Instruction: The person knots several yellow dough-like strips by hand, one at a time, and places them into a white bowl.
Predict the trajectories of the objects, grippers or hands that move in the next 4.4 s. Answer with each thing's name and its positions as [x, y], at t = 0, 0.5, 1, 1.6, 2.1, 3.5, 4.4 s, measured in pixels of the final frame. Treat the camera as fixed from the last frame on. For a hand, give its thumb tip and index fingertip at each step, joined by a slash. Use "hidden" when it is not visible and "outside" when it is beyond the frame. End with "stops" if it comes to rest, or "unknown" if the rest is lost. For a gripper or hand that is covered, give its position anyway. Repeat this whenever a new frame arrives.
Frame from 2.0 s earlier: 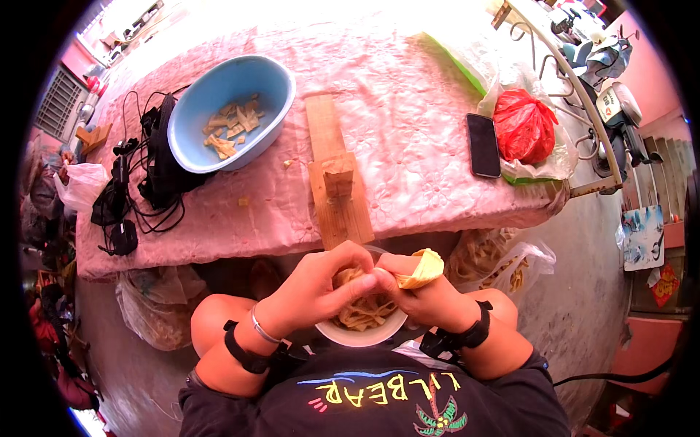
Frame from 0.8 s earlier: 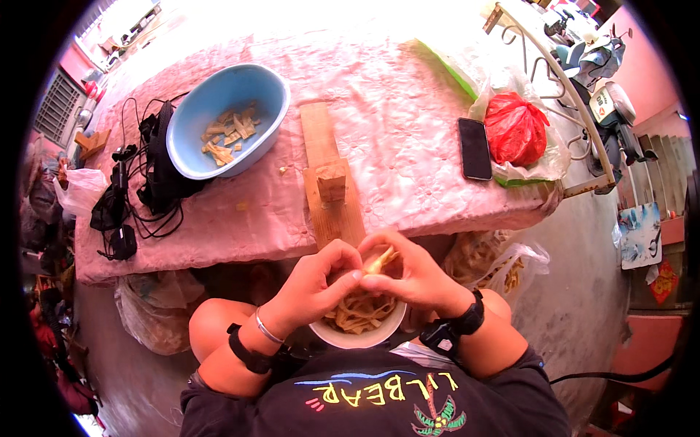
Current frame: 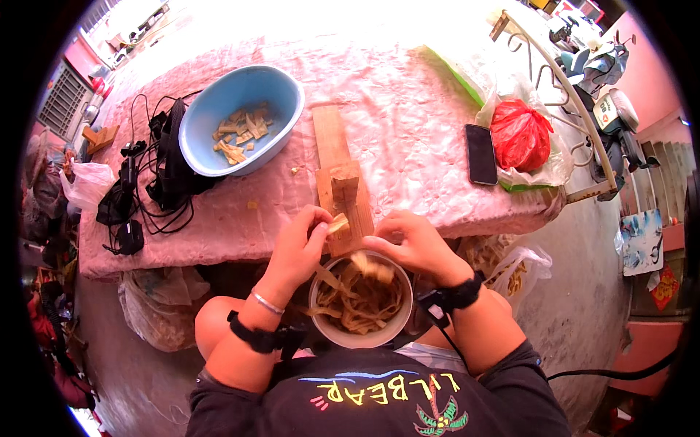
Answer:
yellow dough-like strip: [337, 225] [401, 253] [394, 278] [414, 267] [413, 283] [383, 266] [353, 214]
left hand: [328, 225]/[328, 220] [363, 264]/[363, 225] [381, 280]/[382, 259] [377, 275]/[378, 256] [382, 276]/[382, 266] [353, 272]/[351, 263] [334, 220]/[330, 216]
right hand: [369, 245]/[372, 227] [482, 185]/[461, 189] [365, 307]/[353, 312] [392, 266]/[385, 268] [382, 263]/[385, 246] [397, 259]/[397, 284] [370, 210]/[376, 207]

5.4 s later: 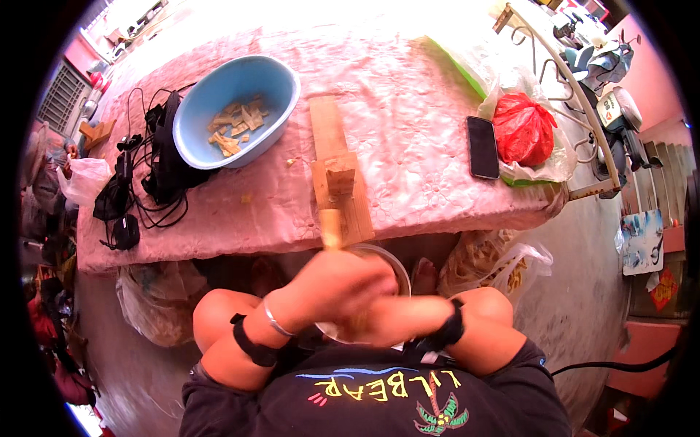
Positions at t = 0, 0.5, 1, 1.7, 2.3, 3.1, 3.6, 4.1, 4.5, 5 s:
yellow dough-like strip: [331, 235] [400, 257] [399, 261] [395, 289] [397, 294] [377, 276] [358, 250] [346, 212] [353, 229] [374, 238]
left hand: [382, 286]/[384, 275] [356, 251]/[352, 250] [357, 268]/[358, 251] [361, 263]/[356, 252] [353, 276]/[359, 252] [344, 275]/[338, 270] [349, 273]/[352, 229] [327, 217]/[323, 212] [333, 230]/[337, 209] [371, 277]/[378, 266]
right hand: [355, 329]/[345, 322] [365, 258]/[351, 252] [370, 267]/[365, 267] [365, 274]/[365, 236] [368, 275]/[377, 270] [384, 270]/[389, 291] [350, 293]/[356, 278] [362, 208]/[371, 200] [369, 243]/[365, 218] [358, 306]/[350, 295]

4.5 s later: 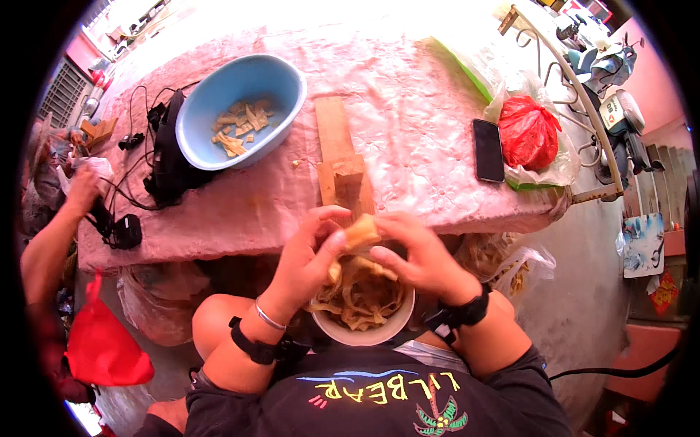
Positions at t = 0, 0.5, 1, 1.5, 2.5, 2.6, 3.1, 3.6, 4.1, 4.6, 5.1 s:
yellow dough-like strip: [359, 233] [380, 242] [404, 252] [391, 265] [387, 272] [389, 274] [387, 264] [371, 263] [380, 266] [394, 264] [352, 214]
left hand: [338, 234]/[342, 213] [377, 282]/[384, 271] [360, 245]/[359, 244] [362, 263]/[358, 254] [365, 286]/[372, 261] [374, 291]/[378, 265] [348, 271]/[342, 263] [362, 275]/[376, 247] [369, 280]/[379, 244] [367, 273]/[366, 263] [336, 218]/[332, 213]
right hand: [374, 247]/[370, 222] [364, 311]/[356, 299] [375, 244]/[361, 243] [373, 274]/[373, 263] [389, 279]/[400, 279] [391, 279]/[402, 282] [403, 260]/[407, 285] [383, 303]/[398, 289] [378, 278]/[390, 285] [383, 263]/[386, 270] [368, 213]/[372, 206]

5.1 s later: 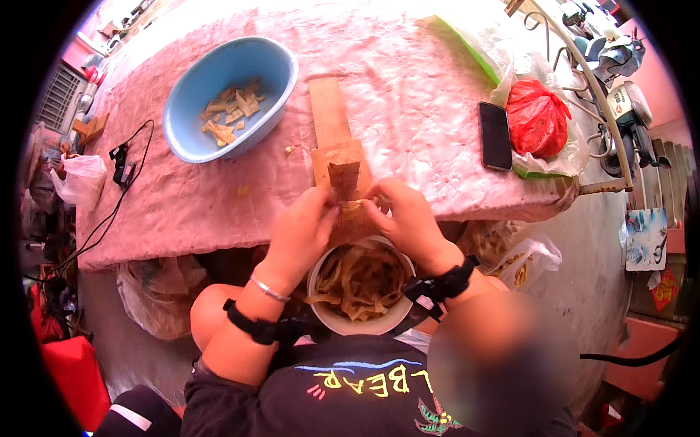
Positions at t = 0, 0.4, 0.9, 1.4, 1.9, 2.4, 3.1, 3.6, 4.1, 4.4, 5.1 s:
yellow dough-like strip: [350, 205] [226, 137] [219, 125] hidden hidden hidden hidden hidden hidden hidden hidden
long yellow dough-like strip: hidden hidden hidden [420, 281] [378, 255] [439, 260] [452, 260] [442, 296] [337, 260] [396, 278] [408, 266]
left hand: [334, 209]/[329, 203] [214, 161]/[223, 150] [289, 209]/[295, 195] [369, 293]/[384, 251] [355, 252]/[359, 246] [410, 316]/[416, 292] [139, 309]/[274, 361] [412, 329]/[418, 276] [418, 307]/[414, 291] [385, 290]/[385, 269] [374, 267]/[373, 250]
right hand: [368, 203]/[373, 195] [401, 258]/[408, 245] [361, 252]/[359, 243] [390, 268]/[399, 275] [399, 266]/[408, 243] [484, 236]/[453, 256] [614, 218]/[600, 204] [492, 251]/[466, 261] [372, 349]/[369, 337] [374, 308]/[372, 317] [379, 276]/[382, 261]

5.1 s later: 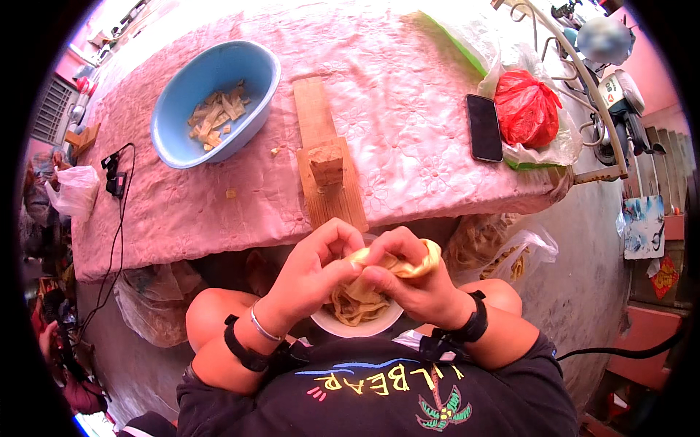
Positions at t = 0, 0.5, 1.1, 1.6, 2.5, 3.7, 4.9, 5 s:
long yellow dough-like strip: [396, 263] [384, 264] [378, 264] [374, 262] [316, 277] [331, 205] [387, 228] [394, 227]
left hand: [361, 266]/[360, 249] [363, 262]/[359, 246] [353, 282]/[371, 250] [354, 280]/[361, 259] [286, 252]/[272, 214] [311, 206]/[307, 201] [351, 258]/[348, 246] [353, 259]/[347, 250]
right hand: [366, 276]/[369, 260] [372, 267]/[379, 225] [383, 266]/[396, 289] [384, 253]/[399, 283] [349, 312]/[358, 319] [350, 198]/[357, 189] [360, 237]/[348, 246] [362, 232]/[349, 238]

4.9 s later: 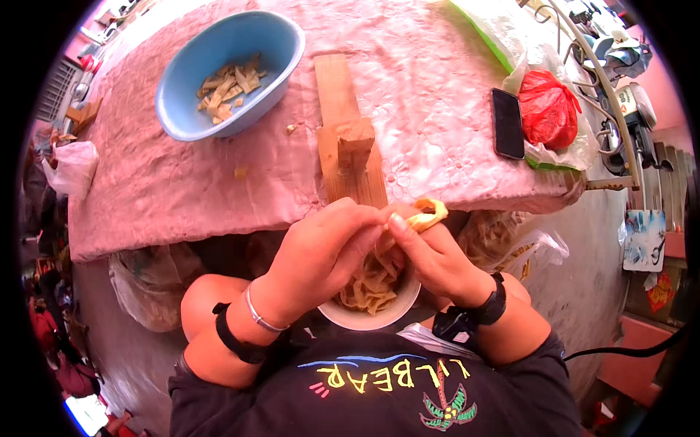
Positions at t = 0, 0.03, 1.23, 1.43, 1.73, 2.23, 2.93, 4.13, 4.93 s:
long yellow dough-like strip: [421, 217] [429, 217] [382, 231] [383, 240] [414, 229] [378, 223] [379, 248] [354, 186] hidden
left hand: [381, 247]/[378, 233] [383, 248]/[377, 237] [350, 233]/[343, 238] [358, 247]/[365, 223] [356, 264]/[383, 241] [342, 234]/[337, 226] [375, 271]/[380, 221] [334, 188]/[330, 185] [396, 259]/[405, 236]
right hand: [392, 224]/[376, 234] [395, 219]/[378, 225] [389, 239]/[397, 242] [392, 249]/[402, 256] [395, 249]/[409, 275] [414, 215]/[421, 251] [391, 245]/[394, 250] [381, 184]/[387, 177] [368, 297]/[381, 291]

